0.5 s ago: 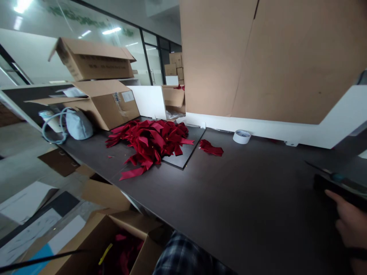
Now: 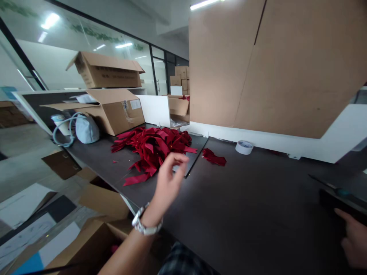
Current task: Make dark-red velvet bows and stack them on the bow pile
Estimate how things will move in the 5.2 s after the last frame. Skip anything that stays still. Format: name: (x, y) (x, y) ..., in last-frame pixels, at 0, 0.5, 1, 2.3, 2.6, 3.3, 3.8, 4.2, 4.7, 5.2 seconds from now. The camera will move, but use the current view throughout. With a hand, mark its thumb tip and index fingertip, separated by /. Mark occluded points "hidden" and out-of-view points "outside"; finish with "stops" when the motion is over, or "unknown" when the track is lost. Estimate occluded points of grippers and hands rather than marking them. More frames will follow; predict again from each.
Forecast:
dark-red velvet bow: hidden (148, 151) (174, 135) (260, 239) (238, 214) (238, 212) stops
short dark-red velvet strip: hidden hidden hidden hidden (212, 153) (218, 142) (241, 191) (243, 194) (239, 191) (240, 189)
left hand: (183, 163)/(186, 161) (148, 146)/(144, 144) (169, 122)/(163, 126) (210, 160)/(208, 162) (215, 159)/(216, 158) (216, 148)/(216, 151) (239, 184)/(234, 190) (243, 193)/(241, 191) (242, 195)/(241, 195) (239, 192)/(240, 193)

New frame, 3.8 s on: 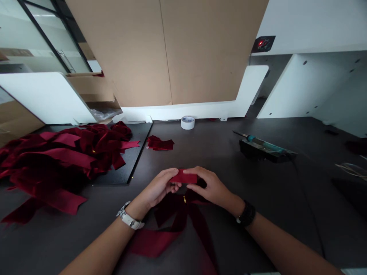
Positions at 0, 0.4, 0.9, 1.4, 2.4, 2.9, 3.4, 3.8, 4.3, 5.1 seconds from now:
dark-red velvet bow: (184, 202) (184, 202) (184, 202) (184, 202) (184, 202) (184, 202) (184, 202) (184, 202) (186, 194) (188, 196)
short dark-red velvet strip: (185, 177) (187, 179) (183, 178) (184, 175) (186, 176) (189, 173) (189, 174) (192, 170) (190, 185) (191, 188)
left hand: (182, 171)/(180, 178) (186, 178)/(185, 176) (187, 181)/(186, 180) (184, 178)/(185, 178) (186, 177)/(186, 181) (188, 177)/(186, 182) (190, 176)/(185, 183) (188, 186)/(185, 184) (189, 197)/(185, 191) (187, 196)/(188, 191)
right hand: (188, 186)/(183, 171) (190, 182)/(188, 183) (190, 179)/(193, 178) (190, 177)/(193, 179) (192, 172)/(194, 167) (186, 183)/(192, 174) (198, 166)/(190, 177) (193, 169)/(195, 175) (189, 193)/(188, 193) (190, 195)/(188, 193)

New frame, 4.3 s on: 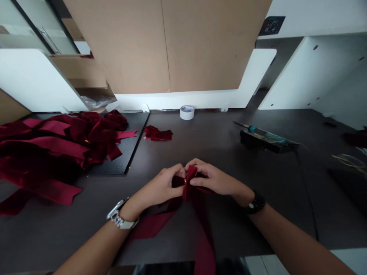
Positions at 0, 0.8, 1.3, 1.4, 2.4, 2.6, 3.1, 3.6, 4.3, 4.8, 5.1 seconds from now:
dark-red velvet bow: (186, 184) (188, 186) (187, 181) (187, 181) (189, 180) (195, 182) (196, 182) (195, 183) (188, 177) (189, 175) (185, 175)
short dark-red velvet strip: (190, 176) (191, 178) (189, 171) (188, 170) (189, 167) (192, 166) (191, 169) (190, 170) (187, 176) (189, 173) (184, 172)
left hand: (188, 187)/(185, 182) (187, 187)/(188, 182) (188, 187)/(185, 178) (187, 185)/(184, 175) (184, 182)/(185, 173) (185, 182)/(190, 175) (187, 184)/(193, 178) (186, 184)/(191, 179) (184, 180)/(186, 177) (188, 178)/(188, 174) (184, 172)/(182, 172)
right hand: (189, 183)/(188, 183) (190, 185)/(188, 183) (188, 177)/(186, 178) (188, 175)/(187, 176) (186, 173)/(185, 173) (187, 172)/(187, 173) (188, 174)/(191, 175) (191, 177)/(187, 174) (190, 181)/(187, 177) (192, 176)/(190, 172) (187, 180)/(185, 167)

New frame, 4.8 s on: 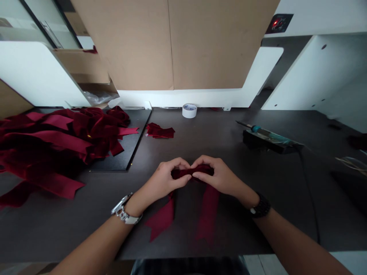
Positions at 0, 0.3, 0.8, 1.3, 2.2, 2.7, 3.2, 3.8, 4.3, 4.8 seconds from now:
dark-red velvet bow: (191, 173) (187, 172) (181, 173) (186, 173) (188, 174) (190, 177) (191, 176) (190, 172) (177, 157) (173, 154)
short dark-red velvet strip: (191, 171) (185, 169) (182, 170) (187, 170) hidden hidden hidden hidden hidden hidden
left hand: (189, 176)/(190, 172) (186, 170)/(183, 169) (184, 167)/(179, 172) (191, 169)/(186, 171) (193, 173)/(187, 174) (194, 177)/(190, 181) (195, 178)/(193, 178) (192, 172)/(191, 173) (174, 155)/(170, 157) (170, 153)/(165, 154)
right hand: (194, 174)/(191, 170) (188, 178)/(187, 165) (191, 174)/(182, 172) (188, 176)/(187, 180) (190, 178)/(191, 181) (190, 176)/(196, 181) (193, 174)/(199, 177) (195, 165)/(196, 165) (254, 140)/(260, 142) (249, 136)/(263, 133)

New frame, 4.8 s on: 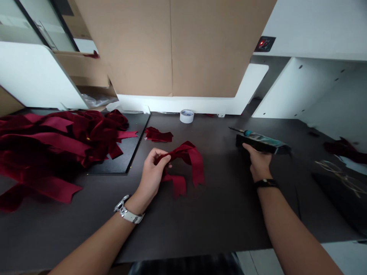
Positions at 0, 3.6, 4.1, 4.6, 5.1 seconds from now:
teal hot glue gun on black stand: (261, 143) (233, 159) (231, 159) (230, 158) (243, 147)
dark-red velvet bow: (174, 157) (154, 144) (154, 143) (152, 143) (161, 148)
left hand: (171, 156)/(166, 157) (152, 145)/(148, 145) (152, 145)/(147, 145) (151, 145)/(146, 145) (158, 148)/(153, 149)
right hand: (243, 141)/(254, 139) (203, 171)/(206, 155) unknown

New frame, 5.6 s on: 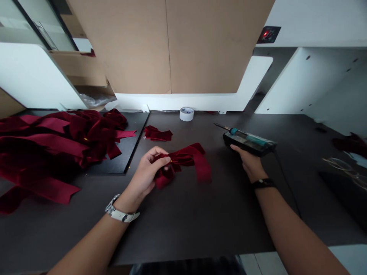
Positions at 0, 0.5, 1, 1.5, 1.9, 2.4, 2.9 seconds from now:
dark-red velvet bow: (173, 160) (171, 158) (171, 158) (181, 166) (187, 169) (189, 173) (195, 175)
left hand: (171, 159)/(166, 158) (168, 156)/(162, 155) (170, 157)/(165, 157) (181, 165)/(176, 164) (185, 172)/(183, 169) (188, 175)/(186, 174) (190, 193)/(191, 194)

